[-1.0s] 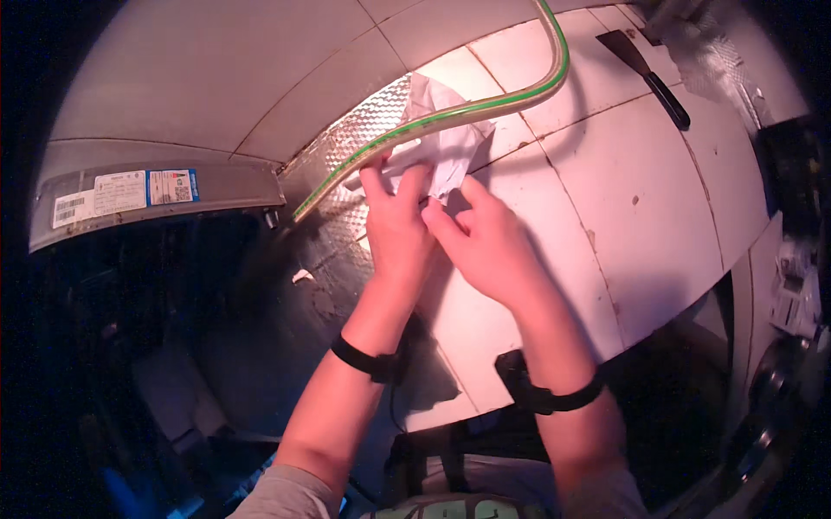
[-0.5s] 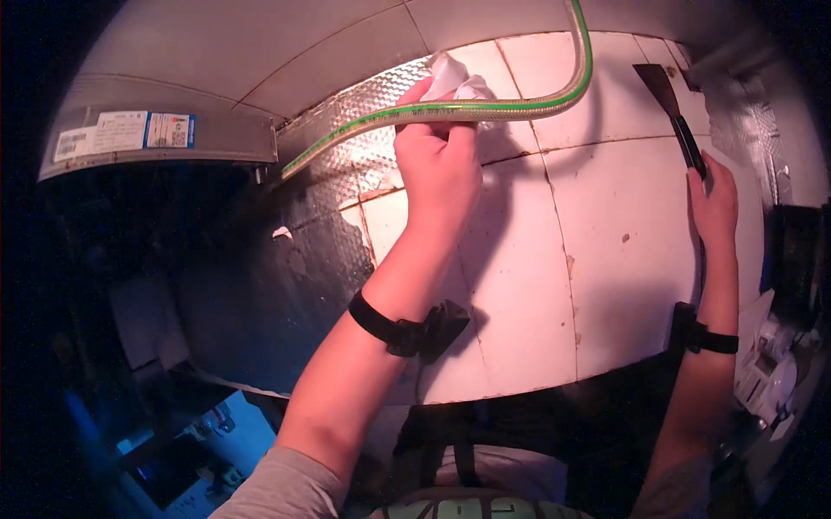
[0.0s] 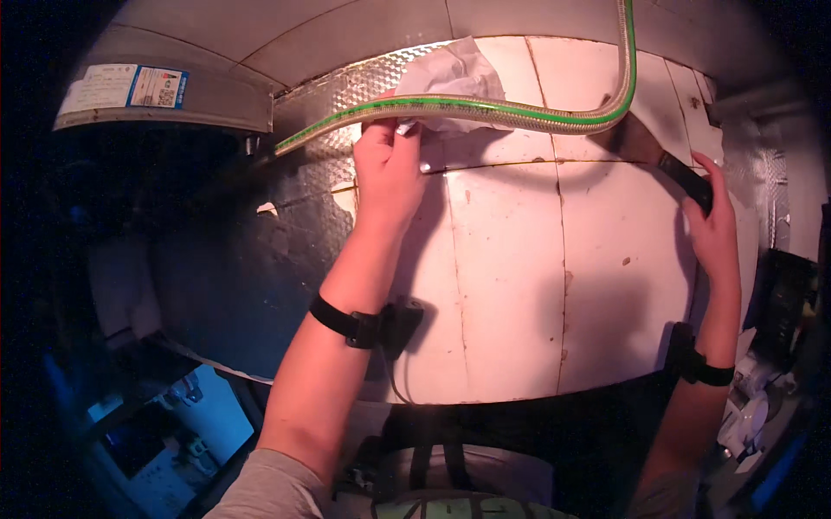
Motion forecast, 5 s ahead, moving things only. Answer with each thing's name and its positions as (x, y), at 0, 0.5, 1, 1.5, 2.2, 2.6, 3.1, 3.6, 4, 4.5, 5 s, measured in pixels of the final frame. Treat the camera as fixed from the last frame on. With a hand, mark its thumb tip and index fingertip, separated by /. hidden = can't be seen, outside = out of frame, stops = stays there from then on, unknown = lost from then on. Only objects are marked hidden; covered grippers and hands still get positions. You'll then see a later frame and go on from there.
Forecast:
white cloth: (449, 83) (448, 88) (449, 94) (451, 90) (451, 89) (453, 91) (450, 91) (445, 102) (438, 86) (429, 93) (426, 96)
metal scraper with black handle: (656, 154) (617, 135) (601, 112) (600, 103) (601, 102) (602, 101) (602, 101) (635, 135) (639, 148) (618, 127) (637, 134)
left hand: (412, 116)/(416, 98) (404, 134)/(405, 109) (396, 129)/(397, 110) (406, 130)/(406, 106) (406, 130)/(403, 105) (404, 129)/(403, 106) (406, 137)/(386, 96) (352, 208)/(346, 176) (510, 134)/(523, 113) (493, 131)/(487, 128) (516, 131)/(510, 127)
right hand: (685, 192)/(692, 167) (650, 159)/(644, 130) (632, 138)/(627, 119) (632, 123)/(625, 107) (629, 121)/(622, 102) (627, 121)/(622, 103) (630, 122)/(625, 103) (650, 161)/(647, 138) (649, 170)/(647, 147) (628, 149)/(629, 136) (647, 159)/(647, 135)

